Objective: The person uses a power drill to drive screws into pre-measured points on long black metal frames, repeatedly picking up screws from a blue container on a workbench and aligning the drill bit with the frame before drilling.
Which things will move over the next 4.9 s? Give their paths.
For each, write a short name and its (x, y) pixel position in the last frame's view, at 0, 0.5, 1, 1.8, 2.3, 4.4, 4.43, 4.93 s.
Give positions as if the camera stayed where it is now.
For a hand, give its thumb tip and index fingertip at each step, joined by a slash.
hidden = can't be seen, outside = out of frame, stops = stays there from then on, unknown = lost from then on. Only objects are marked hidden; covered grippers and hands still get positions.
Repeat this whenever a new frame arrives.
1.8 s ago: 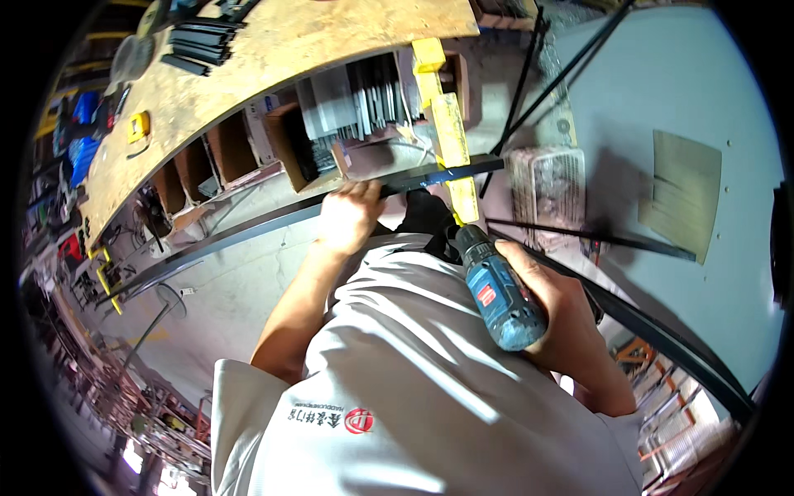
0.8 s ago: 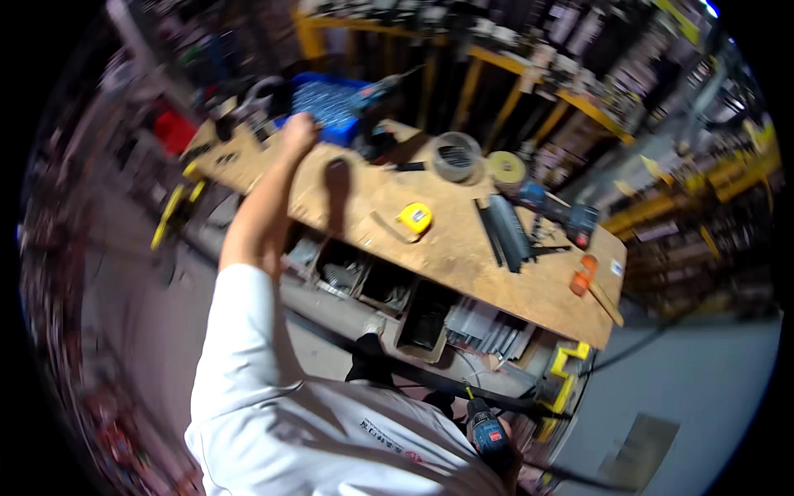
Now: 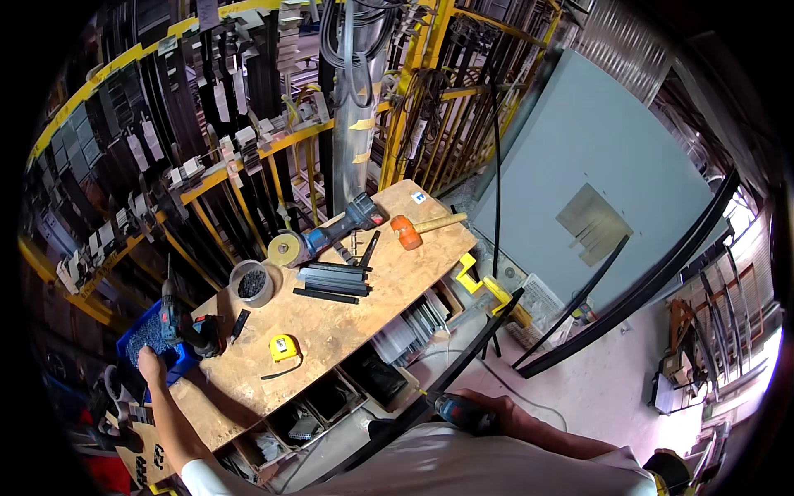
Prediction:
blue cordless drill with yellow bit: (462, 412) (507, 399) (578, 371) (579, 362) (563, 361) (524, 358) stops
small silver screw: hidden hidden hidden (509, 362) (502, 351) (479, 347) stops
left hand: (152, 354)/(150, 353) (189, 391)/(197, 397) (483, 391)/(486, 397) (500, 359)/(510, 360) (484, 360)/(484, 360) (474, 364)/(472, 352) stops
right hand: (464, 429)/(455, 395) (502, 410)/(490, 384) (570, 386)/(561, 364) (575, 375)/(569, 353) (559, 375)/(551, 353) (529, 363)/(515, 347) stops

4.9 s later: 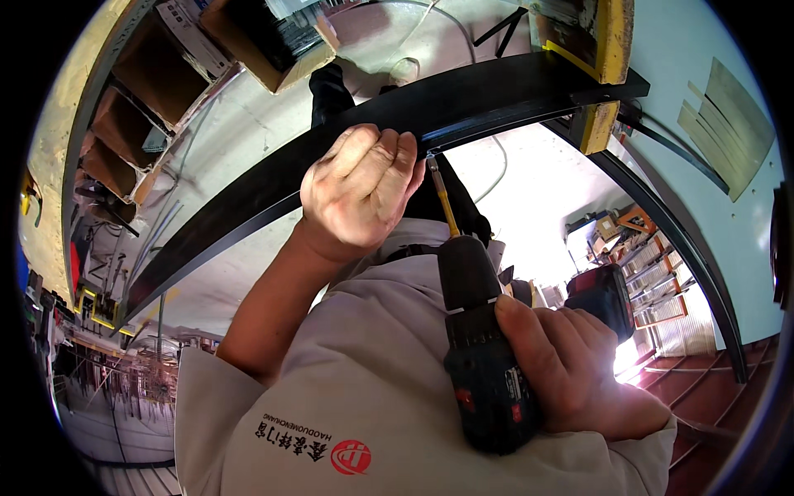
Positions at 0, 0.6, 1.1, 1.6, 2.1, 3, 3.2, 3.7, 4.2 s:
blue cordless drill with yellow bit: (485, 352) (488, 354) (559, 453) outside hidden hidden hidden hidden hidden
short black metal strip: hidden hidden hidden hidden hidden hidden hidden (152, 66) (217, 313)
left hand: (407, 156)/(414, 135) (410, 163)/(415, 139) (414, 138)/(406, 115) (318, 154)/(304, 140) (205, 241)/(194, 236) (182, 279)/(167, 269) (176, 285)/(159, 279) (155, 286)/(132, 275) (146, 274)/(136, 266)
right hand: (488, 360)/(504, 296) (498, 356)/(505, 287) (561, 397)/(596, 377) outside unknown

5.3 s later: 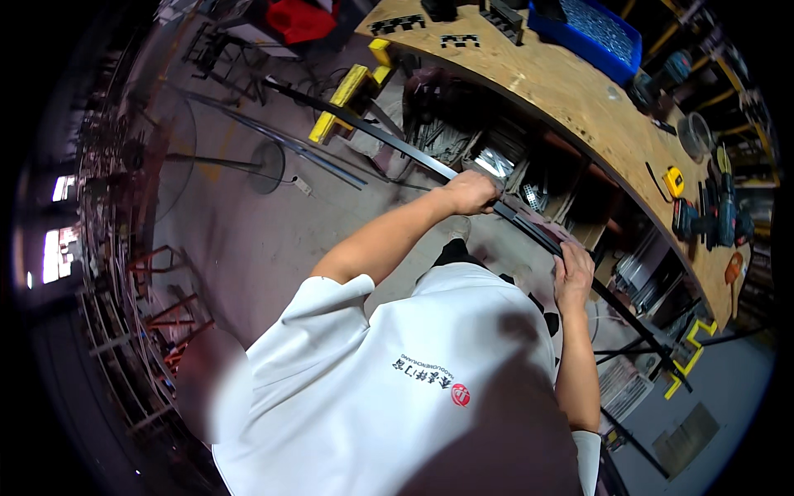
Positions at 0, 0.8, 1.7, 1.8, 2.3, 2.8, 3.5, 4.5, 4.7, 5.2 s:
blue cordless drill with yellow bit: (720, 213) (720, 213) (720, 213) (720, 213) (720, 213) (720, 213) (720, 213) (730, 239) (715, 299) (563, 280)
short black metal strip: (527, 226) (520, 230) (522, 253) (513, 254) stops
left hand: (488, 214)/(486, 200) (494, 218)/(506, 204) (503, 206)/(515, 186) (548, 137)/(547, 128) (586, 27)/(584, 30) (586, 29)/(580, 32) (583, 31)/(576, 24) (574, 189)/(576, 196) (574, 183)/(576, 188) (567, 172)/(570, 175)
right hand: (558, 259)/(565, 244) (544, 255)/(554, 238) (558, 274)/(579, 252) (564, 287)/(589, 267) (527, 366)/(542, 366) (574, 365)/(588, 364) (641, 326)/(654, 319) (713, 236)/(719, 237) (693, 281)/(710, 278) (541, 283)/(567, 250)

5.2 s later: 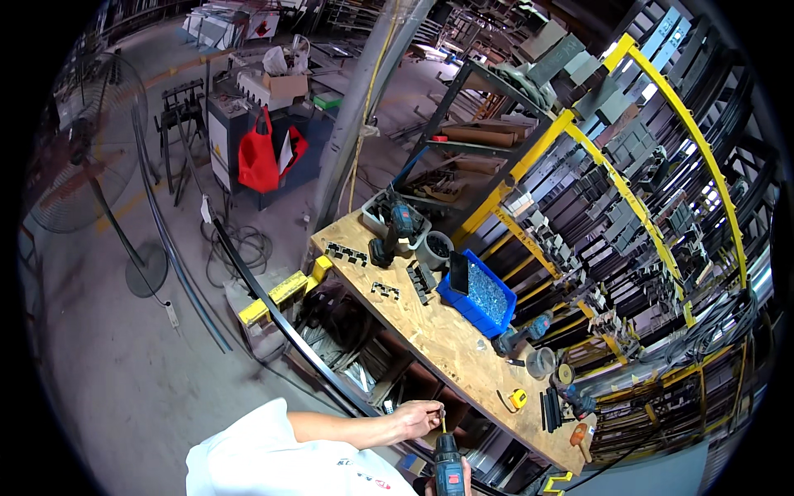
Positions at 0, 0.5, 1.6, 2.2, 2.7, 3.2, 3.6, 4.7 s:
blue cordless drill with yellow bit: (448, 469) outside outside outside outside outside outside (457, 483)
short black metal strip: (340, 387) (340, 387) (378, 436) (373, 448) (375, 453) (369, 443) (367, 444) (377, 445)
small silver screw: (442, 410) (420, 437) (409, 484) (410, 483) (412, 493) (411, 469) (412, 468) (416, 460)
left hand: (439, 403)/(442, 405) (429, 440)/(432, 444) (414, 455)/(424, 446) (417, 458)/(419, 453) (412, 462)/(418, 455) (413, 457)/(419, 450) stops
right hand: (427, 472)/(444, 453) outside outside outside outside outside outside outside/(462, 478)

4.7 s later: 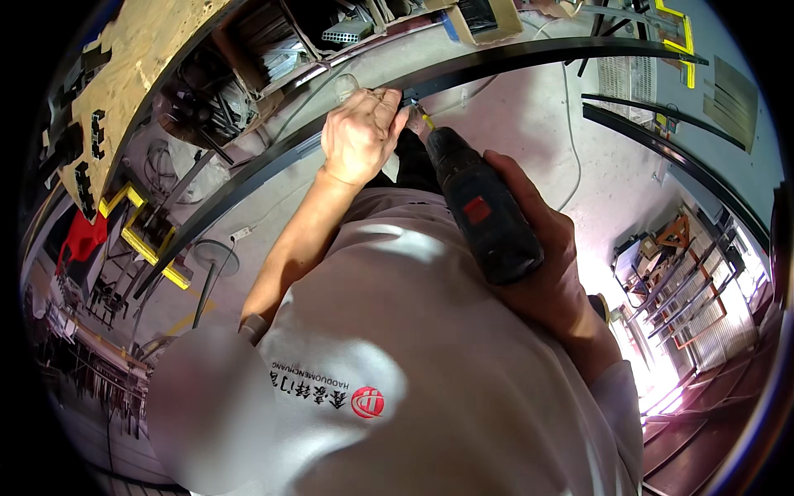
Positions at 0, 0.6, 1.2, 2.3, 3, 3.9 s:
blue cordless drill with yellow bit: (484, 207) (455, 220) (451, 228) (473, 224) (512, 244) (479, 216)
short black metal strip: (366, 114) (362, 109) (377, 87) (365, 111) (317, 142) (317, 142)
right hand: (484, 233)/(497, 147) (476, 246)/(469, 159) (473, 257)/(466, 175) (492, 243)/(481, 161) (495, 285)/(529, 226) (448, 176)/(474, 126)

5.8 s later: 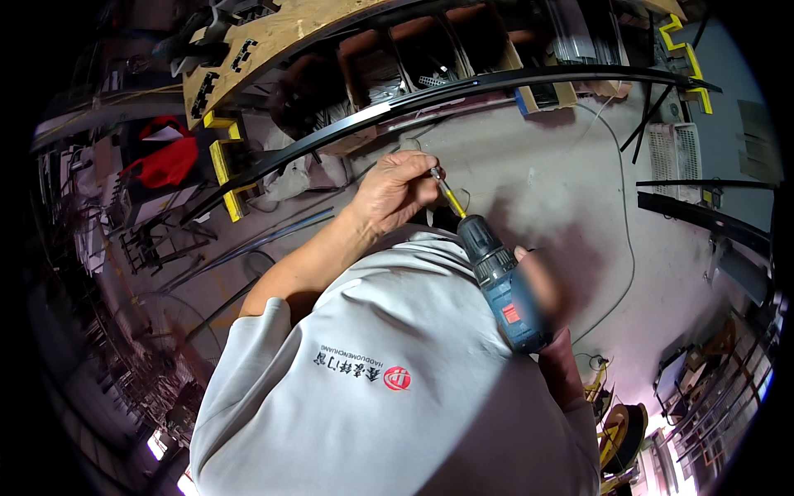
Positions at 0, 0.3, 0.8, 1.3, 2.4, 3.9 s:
blue cordless drill with yellow bit: (502, 285) (493, 256) (444, 189) (425, 155) (380, 133) (377, 127)
small silver screw: (434, 171) (433, 141) (402, 110) (393, 94) (392, 91) (395, 97)
left hand: (429, 155)/(436, 162) (404, 132)/(398, 116) (402, 124)/(398, 107) stops
right hand: (502, 286)/(517, 247) (487, 267)/(508, 217) (438, 208)/(458, 149) (428, 175)/(438, 116) (399, 150)/(401, 107) (399, 138)/(394, 108)

